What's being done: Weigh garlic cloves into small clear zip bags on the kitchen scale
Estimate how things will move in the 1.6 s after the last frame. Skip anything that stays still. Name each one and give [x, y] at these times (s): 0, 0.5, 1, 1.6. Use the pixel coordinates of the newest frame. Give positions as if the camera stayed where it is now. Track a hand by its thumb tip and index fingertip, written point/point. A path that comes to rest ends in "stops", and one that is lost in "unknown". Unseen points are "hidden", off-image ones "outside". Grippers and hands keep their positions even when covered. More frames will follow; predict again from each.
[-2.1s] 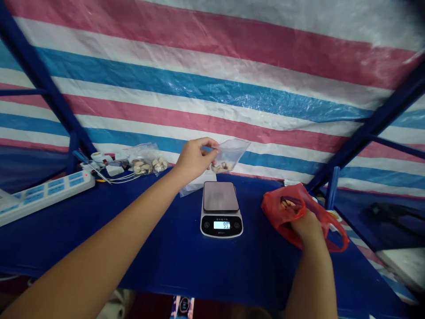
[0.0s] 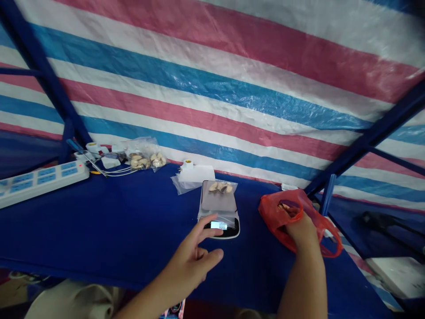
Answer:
clear zip bag of garlic cloves: [219, 200] [168, 169] [148, 151] [145, 155]
left hand: [221, 246]/[217, 216] [165, 153]/[168, 157] [143, 144]/[145, 143] [187, 176]/[188, 179]

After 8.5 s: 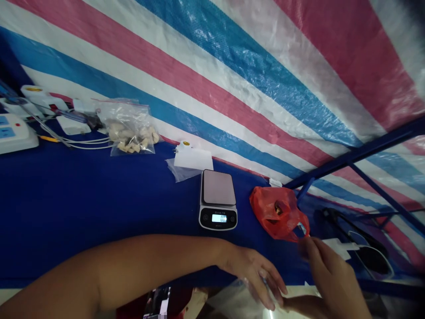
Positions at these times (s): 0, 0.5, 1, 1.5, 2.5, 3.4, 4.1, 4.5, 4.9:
clear zip bag: [240, 300] [237, 296] [239, 296] [239, 297] [244, 295] [245, 288] [264, 205] [229, 190] [230, 192]
red plastic bag: [277, 212] [271, 209] [271, 212] [272, 218] stops
handful of garlic cloves: hidden hidden hidden [279, 251] [235, 297] [238, 293] [247, 204] [221, 183] [222, 184]
left hand: [262, 318]/[282, 300] [268, 302]/[280, 294] [271, 291]/[278, 284] [266, 304]/[278, 281] [261, 310]/[275, 285] [265, 292]/[277, 272] [265, 236]/[268, 258] [268, 261]/[271, 268] [276, 278]/[262, 265]

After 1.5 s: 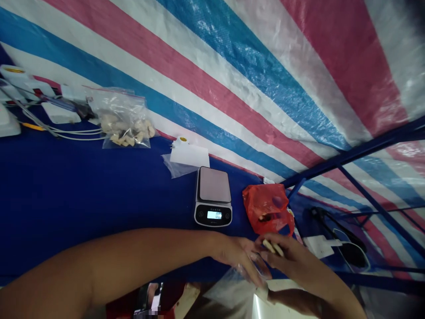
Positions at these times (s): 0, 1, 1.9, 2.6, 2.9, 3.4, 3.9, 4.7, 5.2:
clear zip bag: [232, 291] [238, 289] [239, 282] [260, 203] [226, 188] stops
handful of garlic cloves: [272, 247] [229, 291] [231, 288] [244, 201] [218, 180] stops
left hand: [259, 297]/[270, 276] [254, 302]/[267, 279] [257, 285]/[269, 267] [259, 233]/[261, 254] [261, 257]/[264, 263] [269, 272]/[255, 261] [263, 274]/[247, 267] [259, 273]/[244, 265] [258, 273]/[245, 265]
right hand: [263, 253]/[258, 251] [256, 260]/[252, 268] [261, 236]/[256, 245] [283, 196]/[282, 193] [243, 201]/[246, 195] [276, 241]/[278, 255] [260, 238]/[269, 264] [259, 237]/[267, 263] [261, 237]/[262, 255]

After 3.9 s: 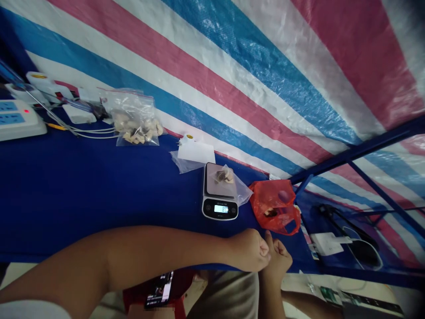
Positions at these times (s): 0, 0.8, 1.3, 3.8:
right hand: [266, 231]/[274, 256] [264, 230]/[273, 255] [267, 230]/[268, 247] [291, 209]/[282, 213]

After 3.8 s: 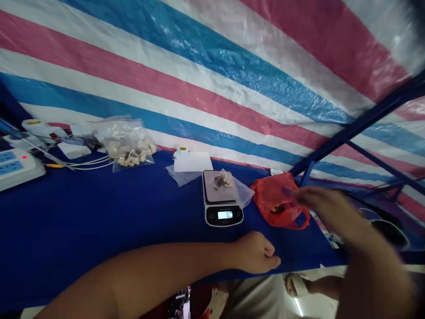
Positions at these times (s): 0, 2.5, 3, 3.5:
right hand: [296, 203]/[288, 208] [277, 203]/[280, 200] [282, 202]/[283, 200] [289, 206]/[290, 205]

